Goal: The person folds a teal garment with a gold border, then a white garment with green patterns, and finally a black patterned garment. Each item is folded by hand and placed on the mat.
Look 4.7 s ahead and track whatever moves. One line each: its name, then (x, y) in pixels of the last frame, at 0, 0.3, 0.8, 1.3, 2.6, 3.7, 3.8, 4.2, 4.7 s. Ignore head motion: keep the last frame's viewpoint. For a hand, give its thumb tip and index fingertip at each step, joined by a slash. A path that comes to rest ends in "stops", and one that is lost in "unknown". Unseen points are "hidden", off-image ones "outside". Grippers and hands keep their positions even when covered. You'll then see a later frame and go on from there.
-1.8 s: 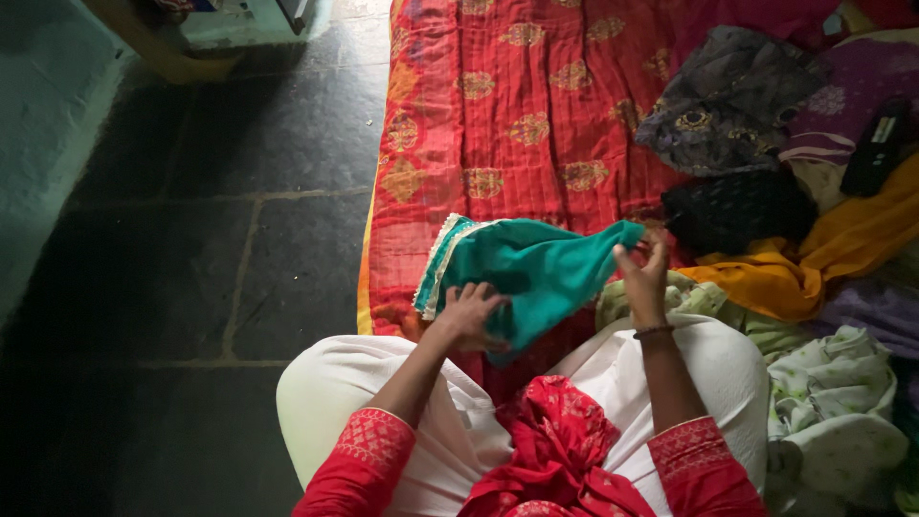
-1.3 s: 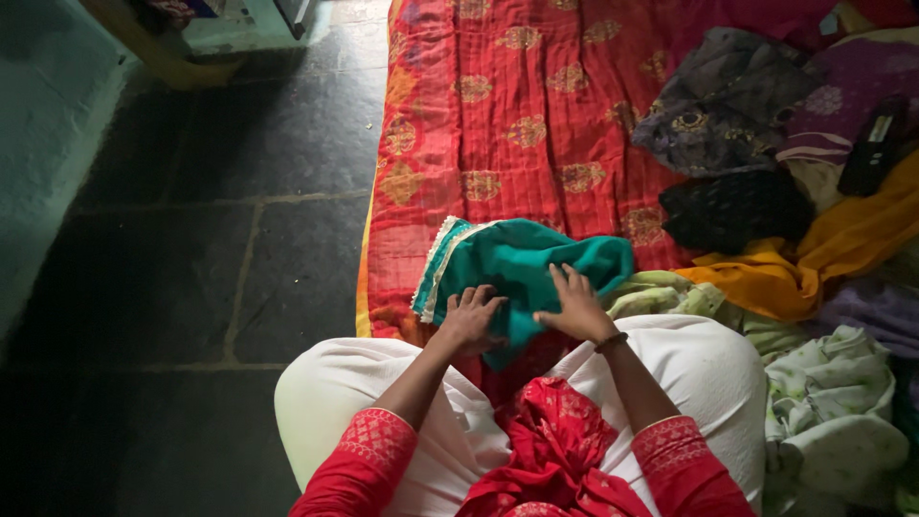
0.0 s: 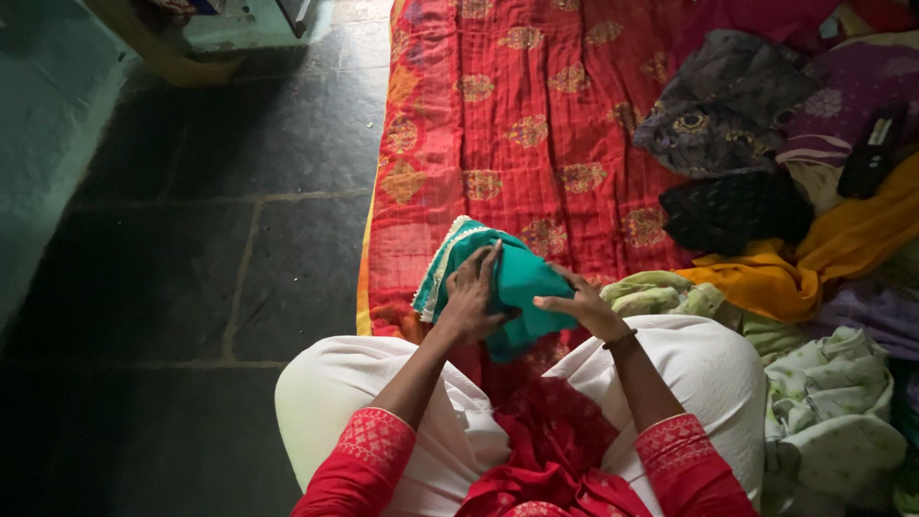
teal garment with gold border: (511, 287) (515, 299) (514, 303) (511, 224) (511, 265) (523, 274) (523, 274) (508, 267) (532, 276)
left hand: (519, 318)/(498, 243) (527, 318)/(516, 275) (502, 322)/(505, 275) (471, 287)/(486, 268) (477, 279)/(461, 289) (476, 281)/(464, 266) (481, 273)/(470, 251) (428, 228)/(429, 228) (511, 301)/(512, 279)
right hand: (539, 301)/(543, 266) (550, 301)/(547, 264) (553, 295)/(558, 268) (638, 261)/(632, 257) (568, 271)/(578, 241) (566, 288)/(545, 252) (545, 303)/(524, 261) (586, 278)/(567, 266) (539, 283)/(525, 243)

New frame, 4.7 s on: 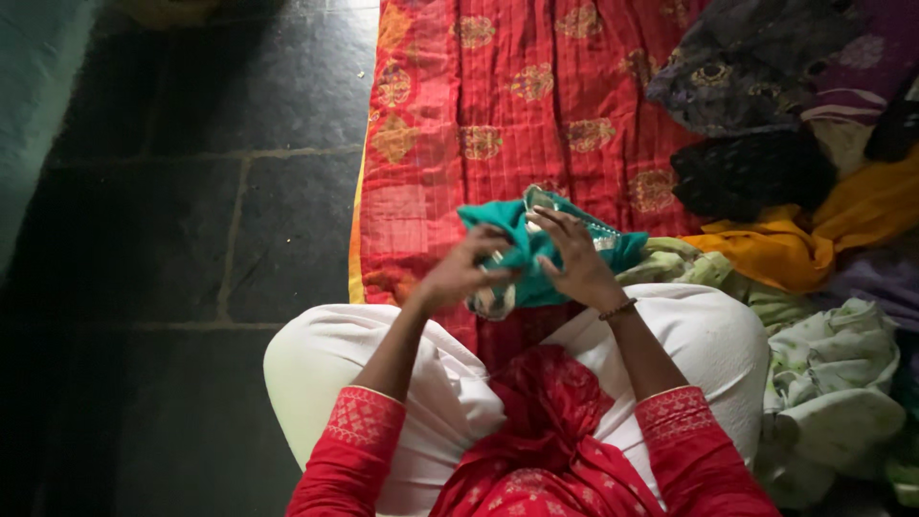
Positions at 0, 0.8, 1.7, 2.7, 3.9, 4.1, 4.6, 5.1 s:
teal garment with gold border: (534, 251) (546, 276) (554, 287) (536, 278) (526, 267) (542, 267) (551, 292) (618, 311)
left hand: (511, 278)/(513, 255) (512, 313)/(537, 291) (518, 337)/(540, 317) (489, 277)/(496, 244) (454, 236)/(458, 213) (461, 247)/(479, 233) (481, 265)/(492, 254) (557, 363)/(560, 332)
right hand: (540, 259)/(528, 218) (552, 262)/(543, 224) (520, 295)/(517, 272) (593, 219)/(594, 221) (585, 238)/(590, 230) (619, 224)/(619, 223) (627, 268)/(620, 269) (694, 261)/(688, 287)

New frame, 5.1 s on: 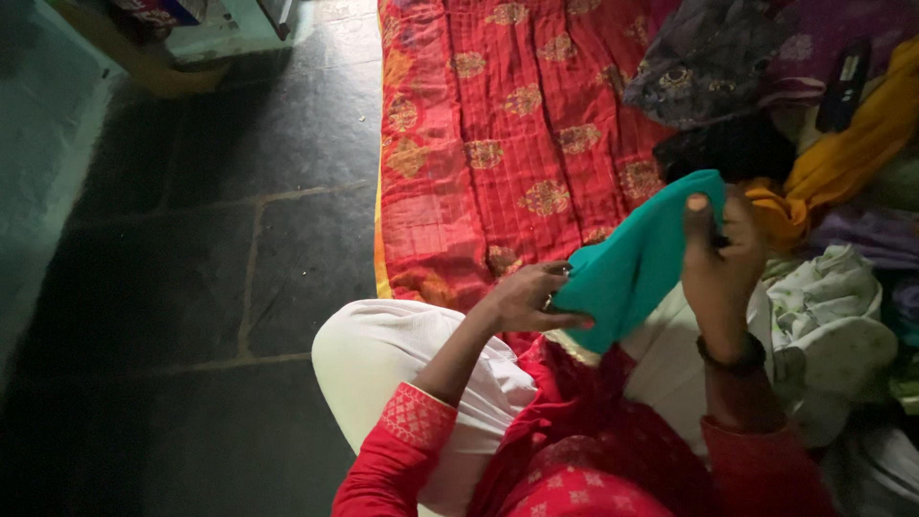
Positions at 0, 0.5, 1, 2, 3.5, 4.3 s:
teal garment with gold border: (632, 261) (631, 357) (526, 215) (519, 223) (504, 210) (507, 205)
left hand: (582, 322)/(580, 297) (460, 452)/(458, 428) (435, 125)/(447, 112) (495, 299)/(490, 294) (479, 274)/(499, 231) (492, 258)/(489, 247)
right hand: (692, 198)/(690, 226) (718, 302)/(728, 307) (651, 111)/(639, 112) (617, 243)/(627, 243) (559, 270)/(549, 236) (587, 236)/(583, 229)

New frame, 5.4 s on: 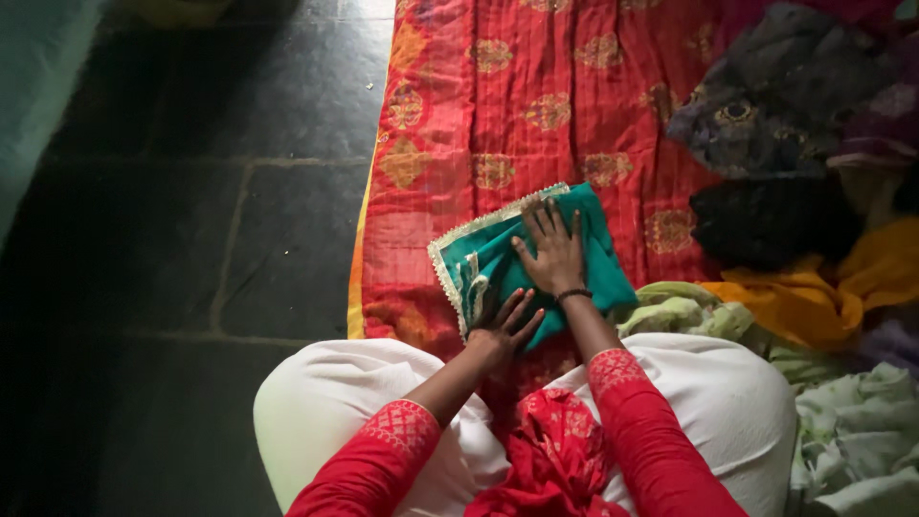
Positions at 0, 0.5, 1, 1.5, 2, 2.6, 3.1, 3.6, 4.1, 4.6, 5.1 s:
teal garment with gold border: (531, 263) (530, 265) (530, 260) (534, 249) (528, 263) (531, 266) (519, 264) (518, 258) (533, 246) (495, 161) (483, 124)
left hand: (514, 352)/(545, 310) (498, 370)/(540, 310) (511, 364)/(543, 315) (501, 327)/(523, 288) (494, 343)/(488, 345) (463, 291)/(458, 261) (520, 311)/(518, 282) (497, 316)/(516, 269) (510, 295)/(505, 257) (433, 166)/(444, 150) (425, 202)/(415, 144)
right hand: (515, 241)/(524, 202) (532, 214)/(554, 179) (577, 256)/(604, 226) (595, 319)/(611, 263) (614, 301)/(611, 287) (599, 238)/(604, 230) (622, 231)/(625, 227) (590, 255)/(594, 252) (623, 244)/(630, 236) (608, 172)/(628, 156) (565, 218)/(582, 187)

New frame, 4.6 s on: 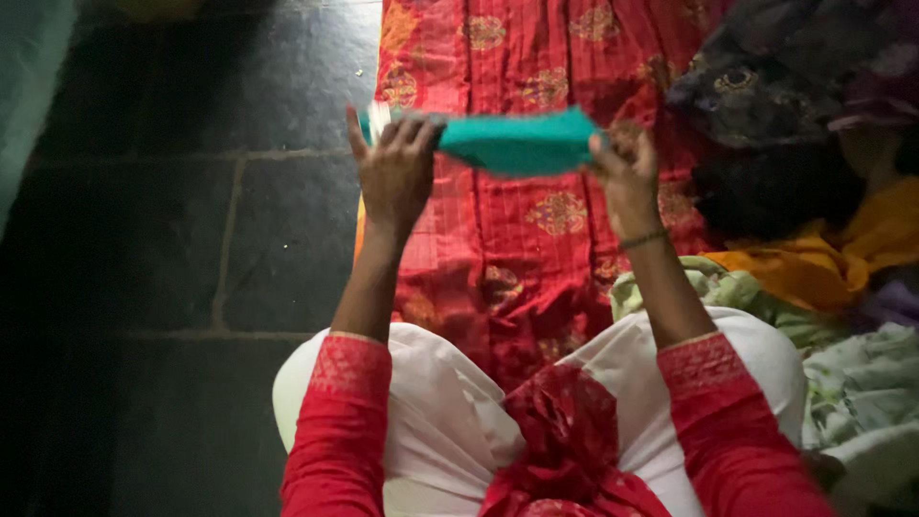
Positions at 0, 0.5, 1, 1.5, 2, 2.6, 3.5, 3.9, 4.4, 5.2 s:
teal garment with gold border: (488, 142) (466, 106) stops
white garment with green patterns: (864, 405) (864, 405) (864, 405) (864, 405) (864, 405) (864, 403) (861, 417) (856, 427) (906, 418) (543, 237)
left hand: (427, 145)/(438, 128) (421, 186)/(408, 128) (432, 206)/(414, 143) (464, 244)/(431, 174) (464, 244)/(429, 178) (463, 251)/(432, 186) (427, 254)/(395, 194) (439, 257)/(416, 199) (438, 254)/(428, 212) (454, 271)/(438, 227)
right hand: (599, 142)/(617, 126) (560, 196)/(574, 163) (560, 237)/(583, 203) (568, 296)/(589, 261) (790, 318)/(792, 315) (817, 362)/(862, 354) (850, 365)/(843, 376) (837, 370)/(831, 389) (876, 313)/(857, 316) (614, 236)/(628, 217)

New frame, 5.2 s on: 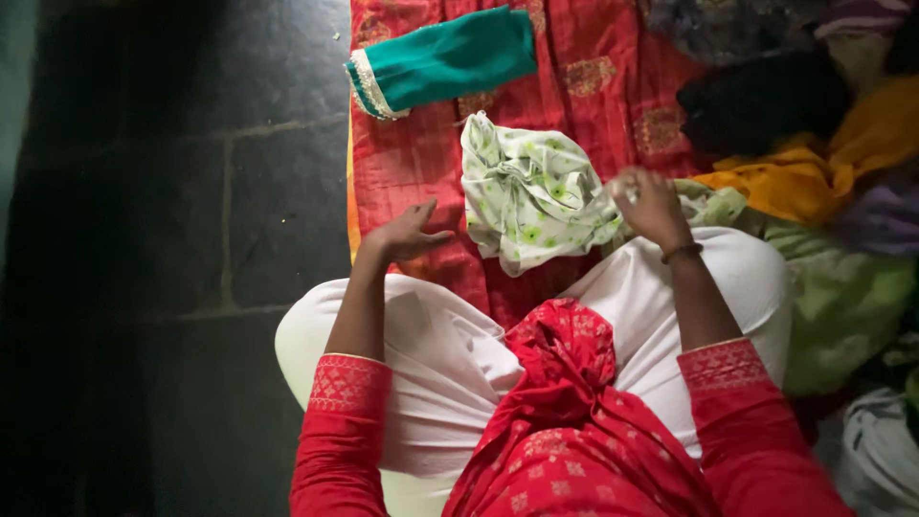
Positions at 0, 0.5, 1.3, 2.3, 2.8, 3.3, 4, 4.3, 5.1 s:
teal garment with gold border: (441, 60) (441, 60) (441, 60) (441, 60) (441, 60) (431, 79) (449, 127) (452, 191) (456, 202)
white garment with green patterns: (534, 194) (516, 201) (526, 190) (551, 227) (855, 65) (888, 79) stops
left hand: (450, 237)/(430, 196) (483, 217)/(441, 178) (430, 187)/(412, 174) (540, 245)/(556, 204) (428, 136)/(421, 116) (402, 105)/(384, 86) (443, 154)/(434, 138) (441, 226)/(433, 240) (437, 216)/(429, 189)
right hand: (607, 186)/(620, 165) (552, 236)/(573, 165) (618, 185)/(624, 179) (549, 222)/(568, 195) (743, 146)/(717, 137) (656, 144)/(641, 137) (640, 150)/(630, 146) (650, 155)/(641, 153) (598, 180)/(590, 176)

